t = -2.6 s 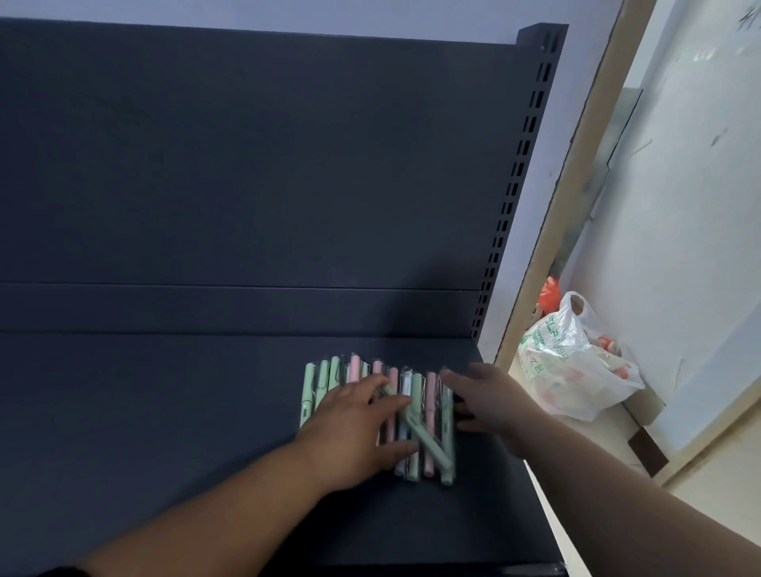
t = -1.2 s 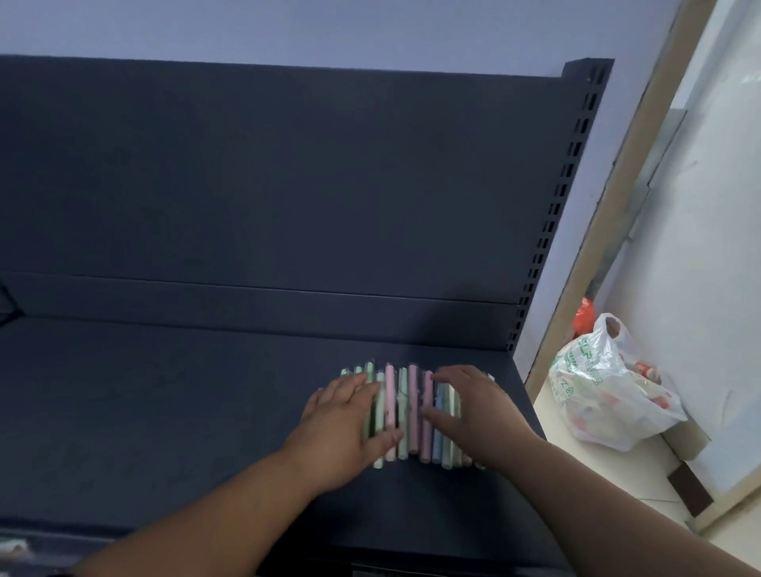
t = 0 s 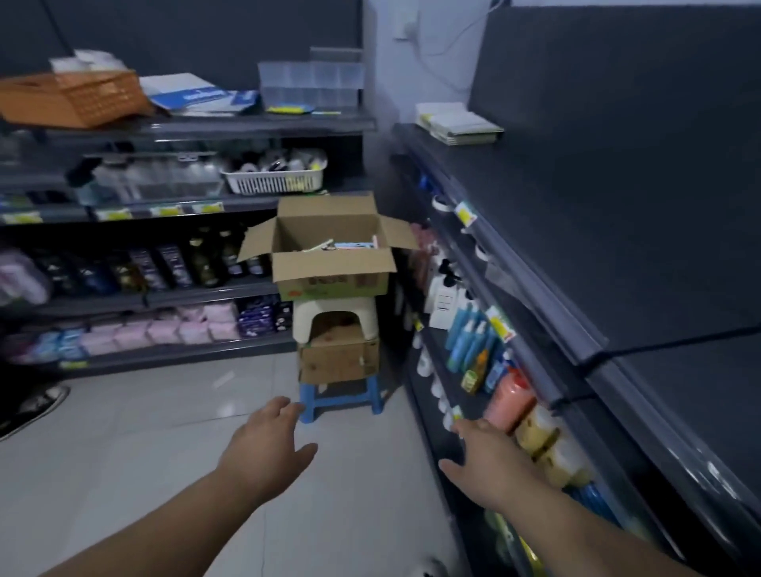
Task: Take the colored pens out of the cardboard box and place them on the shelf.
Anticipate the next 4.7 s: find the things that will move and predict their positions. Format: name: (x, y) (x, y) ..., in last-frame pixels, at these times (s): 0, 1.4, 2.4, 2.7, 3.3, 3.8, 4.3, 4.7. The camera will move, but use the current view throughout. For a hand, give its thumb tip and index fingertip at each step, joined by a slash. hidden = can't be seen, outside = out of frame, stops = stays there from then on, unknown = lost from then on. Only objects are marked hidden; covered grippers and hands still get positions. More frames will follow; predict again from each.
bunch of pink and blue pens: hidden hidden (330, 250) (327, 235) (317, 250) (300, 241) (326, 209) (374, 206)
bunch of green, pink and blue pens: hidden hidden hidden hidden hidden (331, 258) (359, 220) (399, 220)
black pen: hidden hidden hidden hidden hidden hidden (355, 203) (400, 193)
left hand: (320, 436)/(307, 394) (304, 241)/(299, 231) (315, 245)/(305, 238) (325, 226)/(326, 240) (323, 249)/(320, 252) (309, 241)/(307, 242) (336, 204)/(336, 214) (387, 195)/(388, 205)
right hand: (438, 454)/(449, 422) (340, 241)/(346, 236) (337, 258)/(342, 256) (328, 244)/(329, 249) (345, 260)/(353, 260) (326, 264)/(332, 260) (344, 217)/(349, 221) (386, 206)/(386, 211)

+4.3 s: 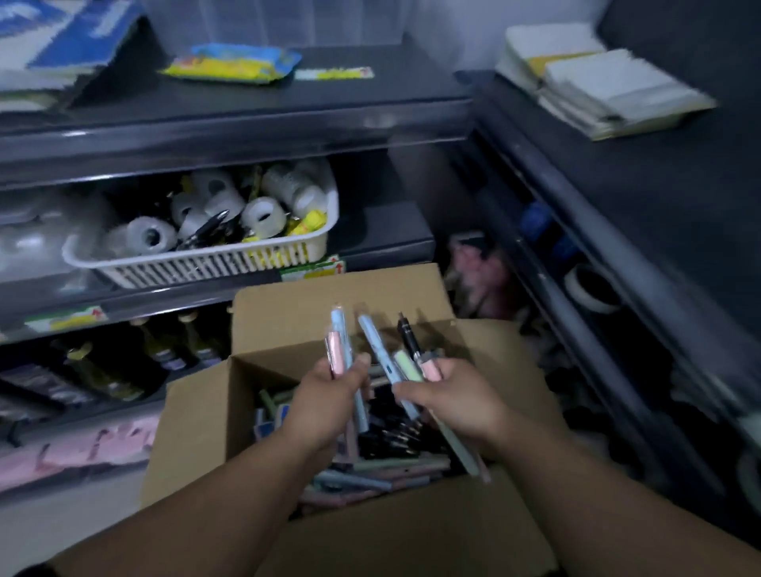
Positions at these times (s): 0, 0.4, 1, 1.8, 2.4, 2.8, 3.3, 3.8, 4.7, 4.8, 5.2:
bunch of pink and blue pens: (341, 363) (506, 436) hidden hidden hidden hidden hidden hidden hidden hidden hidden
bunch of green, pink and blue pens: (430, 399) outside hidden hidden hidden hidden hidden hidden hidden hidden hidden
black pen: (411, 343) (631, 456) hidden hidden hidden hidden hidden hidden hidden hidden hidden
left hand: (366, 351)/(366, 369) (556, 415)/(542, 422) unknown
right hand: (392, 390)/(401, 392) (587, 505)/(585, 518) unknown

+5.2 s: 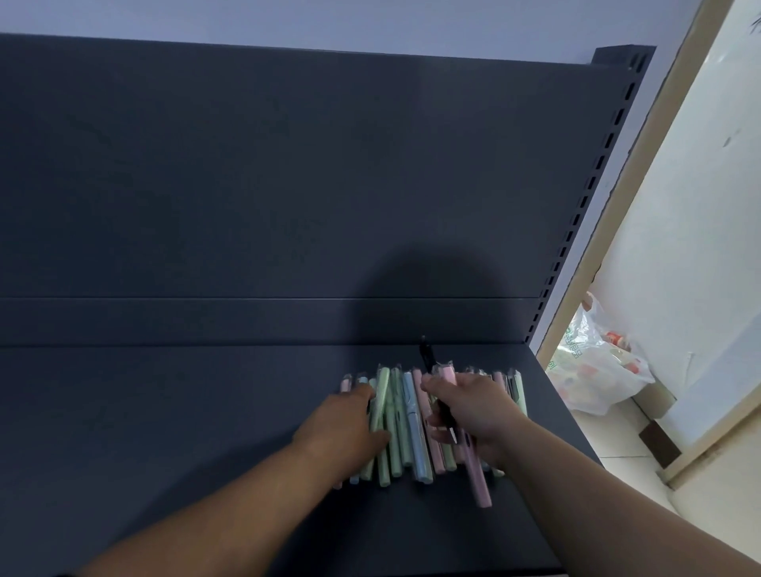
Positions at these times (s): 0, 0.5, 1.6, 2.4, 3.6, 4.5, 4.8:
black pen: (438, 387) (388, 380) (195, 448) (19, 437) hidden hidden hidden
left hand: (387, 425)/(374, 389) (376, 343)/(384, 358) (206, 411)/(210, 403) (33, 435)/(34, 395) unknown
right hand: (418, 376)/(424, 391) (414, 366)/(417, 386) (277, 425)/(278, 392) (82, 451)/(119, 400) unknown

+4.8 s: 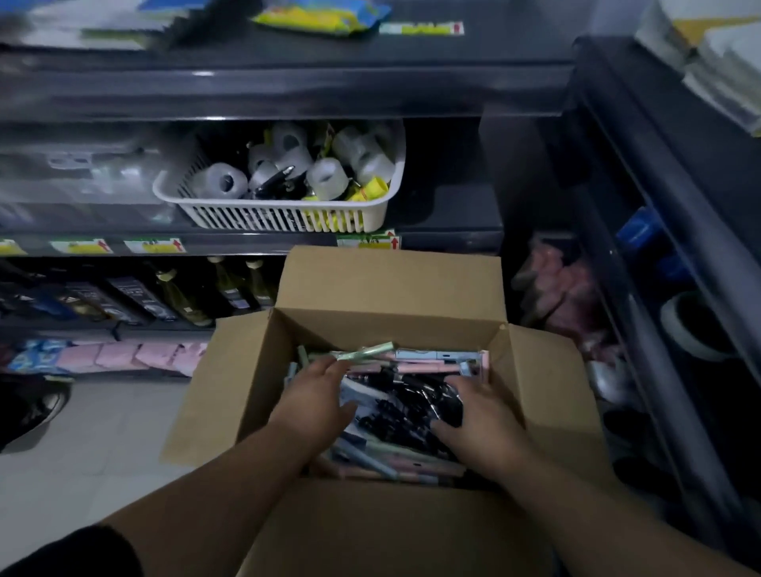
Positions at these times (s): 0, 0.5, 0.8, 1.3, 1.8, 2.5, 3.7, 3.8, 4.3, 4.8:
bunch of green and pink pens: (366, 353) (374, 367) (372, 373) (368, 358) (395, 323) hidden hidden hidden hidden hidden
bunch of blue and pink pens: (464, 370) (419, 386) (426, 399) (433, 376) (519, 391) hidden hidden hidden hidden hidden
left hand: (357, 396)/(347, 350) (369, 381)/(365, 345) (370, 377)/(369, 351) (359, 358)/(376, 338) (429, 305)/(416, 307) unknown
right hand: (428, 414)/(445, 369) (416, 410)/(422, 347) (419, 395)/(424, 372) (416, 373)/(432, 386) (485, 359)/(478, 385) unknown

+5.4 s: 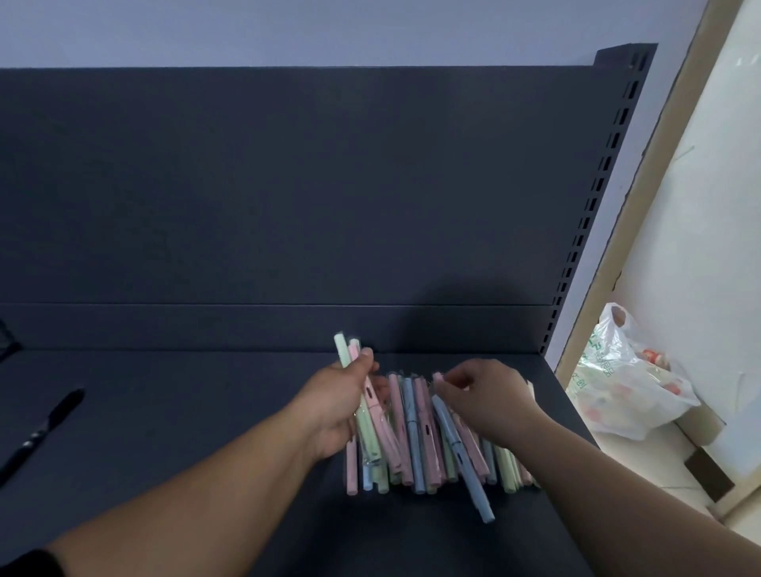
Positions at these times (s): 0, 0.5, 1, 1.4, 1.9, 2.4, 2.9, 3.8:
row of pastel pens: (430, 434) (430, 434) (430, 434) (430, 434) (430, 434) (441, 431) (438, 425) (398, 428)
bunch of pink and blue pens: (358, 464) (358, 464) (358, 464) (358, 464) (358, 464) (358, 464) (357, 393) (337, 437)
bunch of green and pink pens: (365, 402) (381, 373) (401, 376) (380, 396) (385, 391) (413, 429) (415, 424) (358, 433)
bunch of blue and pink pens: (461, 446) (463, 449) (463, 449) (463, 449) (463, 449) (462, 445) (446, 422) (418, 426)
left hand: (372, 350)/(382, 368) (389, 340)/(404, 335) (415, 367)/(425, 360) (399, 367)/(400, 370) (387, 343)/(405, 353) (405, 441)/(448, 438) (429, 506)/(425, 399) (355, 473)/(350, 398)
right hand: (430, 377)/(441, 382) (434, 380)/(422, 378) (452, 343)/(448, 352) (455, 376)/(472, 394) (460, 402)/(463, 379) (459, 416)/(466, 382) (438, 489)/(445, 387) (397, 425)/(410, 390)

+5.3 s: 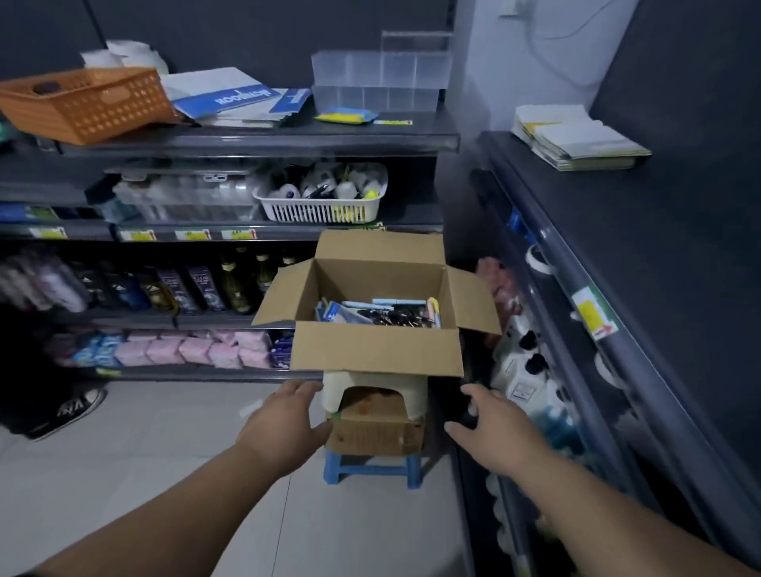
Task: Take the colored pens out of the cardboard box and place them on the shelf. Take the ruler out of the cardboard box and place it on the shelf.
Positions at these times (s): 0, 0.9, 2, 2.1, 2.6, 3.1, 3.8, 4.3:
ruler set in blue and white packet: (345, 314) (345, 314) (360, 328) (361, 326) (367, 273) (392, 304) (396, 305) (397, 297)
ruler set in blue and white packet: hidden hidden hidden hidden (344, 303) (355, 316) stops
left hand: (334, 416)/(324, 374) (349, 315)/(348, 297) (358, 332)/(354, 315) (355, 328)/(353, 315) (365, 271)/(366, 264) (351, 331)/(341, 320) (356, 318)/(344, 324) (355, 323)/(347, 328)
right hand: (445, 418)/(461, 381) (398, 318)/(406, 302) (383, 333)/(400, 309) (383, 330)/(400, 306) (362, 292)/(366, 290) (392, 305)/(391, 300) (395, 304)/(396, 303) (396, 298)/(397, 296)

